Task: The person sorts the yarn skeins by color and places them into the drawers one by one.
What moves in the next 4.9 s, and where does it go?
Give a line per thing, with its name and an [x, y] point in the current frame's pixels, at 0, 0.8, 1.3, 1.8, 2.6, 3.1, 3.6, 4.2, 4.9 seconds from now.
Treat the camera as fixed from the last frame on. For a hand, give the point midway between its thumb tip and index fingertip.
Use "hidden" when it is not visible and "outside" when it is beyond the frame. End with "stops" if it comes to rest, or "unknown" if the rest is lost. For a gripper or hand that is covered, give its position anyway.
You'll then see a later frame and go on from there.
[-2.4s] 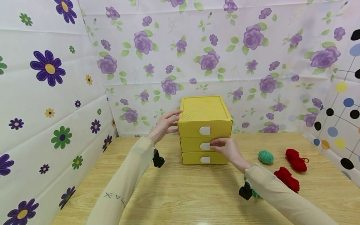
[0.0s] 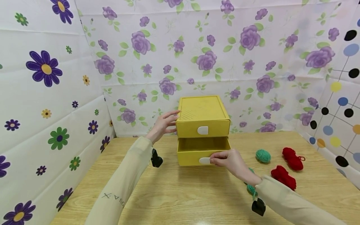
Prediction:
small teal yarn ball: [263, 156] [263, 156] [263, 156] [263, 156] [263, 156] [263, 156] [262, 156] [261, 157] [257, 149]
right hand: [208, 159] [221, 152] [238, 140] [246, 140] [257, 142] [257, 149] [257, 153] [257, 153] [253, 146]

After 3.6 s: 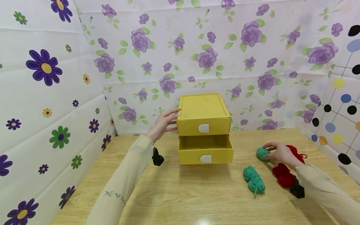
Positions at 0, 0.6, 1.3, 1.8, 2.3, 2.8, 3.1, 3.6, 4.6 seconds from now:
small teal yarn ball: [263, 154] [262, 155] [258, 148] [250, 140] [243, 135] [235, 136] [227, 136] [213, 135] [193, 138]
right hand: [258, 151] [259, 151] [254, 144] [248, 136] [243, 131] [234, 132] [226, 132] [212, 131] [192, 135]

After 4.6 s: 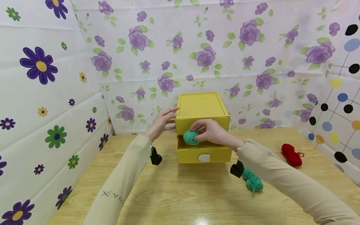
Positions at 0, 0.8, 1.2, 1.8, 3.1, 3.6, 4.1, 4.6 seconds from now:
small teal yarn ball: [191, 137] [187, 148] stops
right hand: [190, 134] [187, 134] [192, 134] [209, 135] [242, 139] [244, 151] [246, 160] [247, 166]

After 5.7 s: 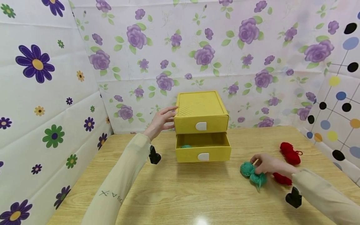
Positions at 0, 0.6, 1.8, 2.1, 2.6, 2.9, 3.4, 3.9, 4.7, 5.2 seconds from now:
teal yarn skein: [253, 174] [252, 158] [248, 140] [245, 136] [236, 132] [229, 130] [217, 132] [211, 135] [210, 146] [210, 146]
right hand: [249, 168] [248, 153] [244, 134] [241, 131] [232, 127] [225, 126] [214, 127] [209, 130] [210, 130] [210, 134]

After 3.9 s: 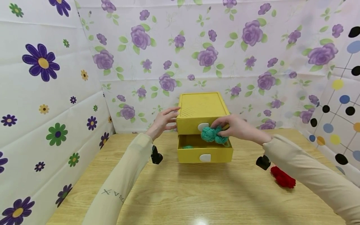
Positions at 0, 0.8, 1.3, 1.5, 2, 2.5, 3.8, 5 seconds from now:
yellow drawer with white handle: [205, 154] [205, 154] [205, 154] [205, 154] [205, 154] [205, 154] [204, 154] [204, 147]
teal yarn skein: [214, 136] [212, 147] [212, 147] [212, 147] [212, 147] [212, 147] [212, 147] hidden
right hand: [212, 131] [212, 131] [212, 135] [212, 140] [211, 146] [210, 153] [207, 155] [205, 147]

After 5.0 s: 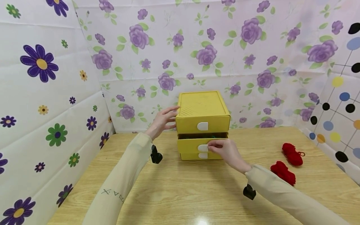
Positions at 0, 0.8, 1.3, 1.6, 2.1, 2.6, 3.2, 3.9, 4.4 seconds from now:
right hand: [205, 146] [204, 142] [204, 141] [204, 141] [205, 143] [206, 148] [205, 152] stops

